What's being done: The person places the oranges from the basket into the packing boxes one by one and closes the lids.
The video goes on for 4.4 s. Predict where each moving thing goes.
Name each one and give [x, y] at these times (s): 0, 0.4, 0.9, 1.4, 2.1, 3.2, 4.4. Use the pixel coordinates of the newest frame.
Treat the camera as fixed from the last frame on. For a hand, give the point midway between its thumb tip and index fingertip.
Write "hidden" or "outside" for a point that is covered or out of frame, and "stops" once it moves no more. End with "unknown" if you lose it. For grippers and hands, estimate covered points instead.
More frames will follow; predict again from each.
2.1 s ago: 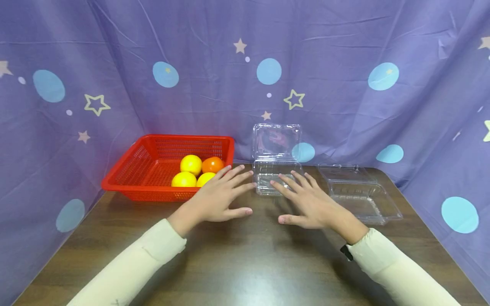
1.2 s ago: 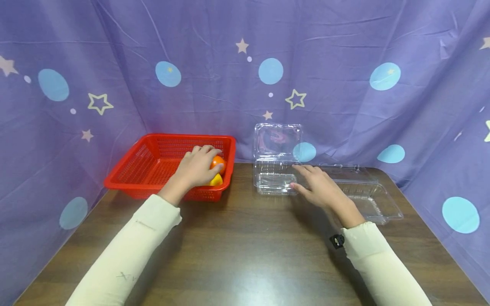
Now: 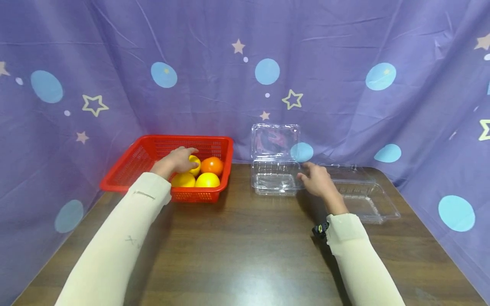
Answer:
yellow orange: [194, 166] [194, 165] [194, 165] [194, 165] [194, 165] [195, 157] [234, 143]
left hand: [192, 158] [191, 162] [191, 162] [192, 163] [191, 164] [196, 155] [235, 144]

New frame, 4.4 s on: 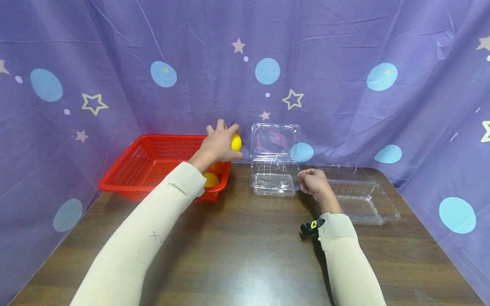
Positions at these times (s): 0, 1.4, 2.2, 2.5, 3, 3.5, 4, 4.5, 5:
yellow orange: [234, 143] [271, 167] [270, 171] [271, 173] [272, 174] [265, 176] stops
left hand: [234, 144] [271, 168] [269, 175] [269, 175] [268, 172] [263, 162] [245, 152] [219, 147] [213, 158]

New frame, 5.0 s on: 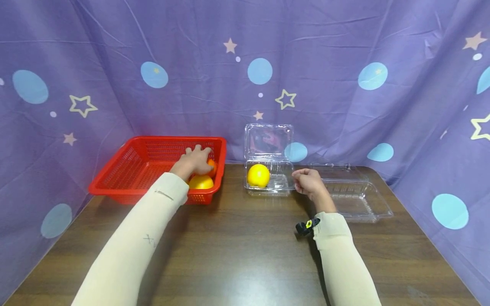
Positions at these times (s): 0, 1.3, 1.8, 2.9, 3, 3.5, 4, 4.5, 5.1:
red-orange tangerine: [210, 167] [211, 166] [210, 160] [221, 148] [224, 148] [241, 149] [255, 153] [271, 162] [284, 170]
left hand: [206, 159] [208, 165] [207, 160] [221, 149] [223, 148] [240, 148] [255, 152] [272, 161] [282, 169]

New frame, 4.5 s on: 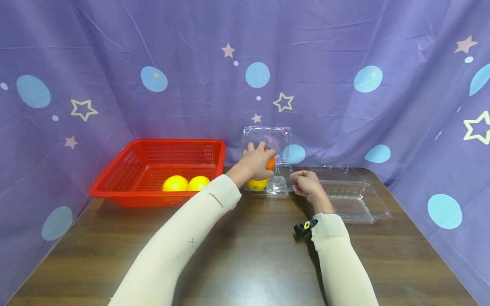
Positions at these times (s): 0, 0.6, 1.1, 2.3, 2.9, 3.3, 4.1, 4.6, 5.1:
red-orange tangerine: [269, 163] [282, 172] [283, 174] [285, 179] [285, 179] [282, 179] stops
left hand: [271, 163] [280, 171] [280, 173] [281, 176] [282, 176] [279, 167] [256, 148] [242, 145] [240, 146]

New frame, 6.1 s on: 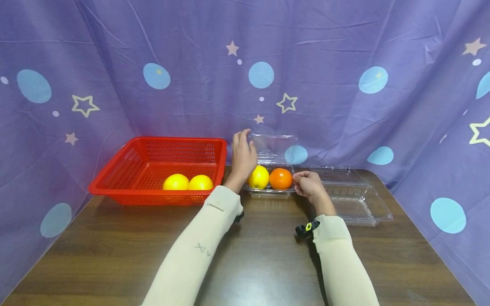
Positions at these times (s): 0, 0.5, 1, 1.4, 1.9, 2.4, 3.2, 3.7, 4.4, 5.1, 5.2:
left hand: [245, 136] [245, 139] [245, 143] [244, 148] [243, 154] [245, 162] [244, 173] [243, 180] [243, 187] stops
right hand: [288, 177] [291, 175] [297, 159] [293, 149] [291, 155] [292, 164] [288, 174] [289, 182] [289, 188] stops

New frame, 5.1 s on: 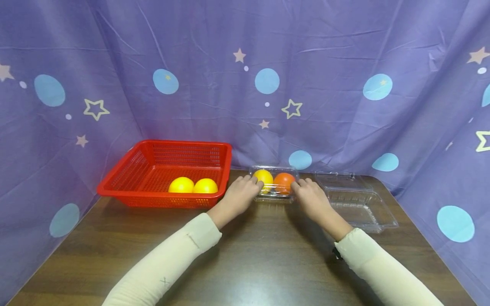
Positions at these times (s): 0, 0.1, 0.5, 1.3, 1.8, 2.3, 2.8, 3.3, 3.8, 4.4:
red-orange tangerine: [284, 184] [284, 184] [284, 184] [284, 184] [284, 184] [284, 184] [284, 184] [281, 178] stops
clear plastic clamshell box: [274, 184] [274, 184] [274, 185] [274, 184] [274, 184] [274, 184] [274, 182] [273, 178] [272, 175] [272, 174]
left hand: [249, 189] [250, 189] [249, 190] [249, 189] [249, 189] [252, 188] [258, 187] [256, 183] [255, 179] [256, 178]
right hand: [293, 193] [292, 193] [292, 193] [292, 196] [292, 196] [289, 192] [283, 188] [283, 184] [280, 179] [280, 179]

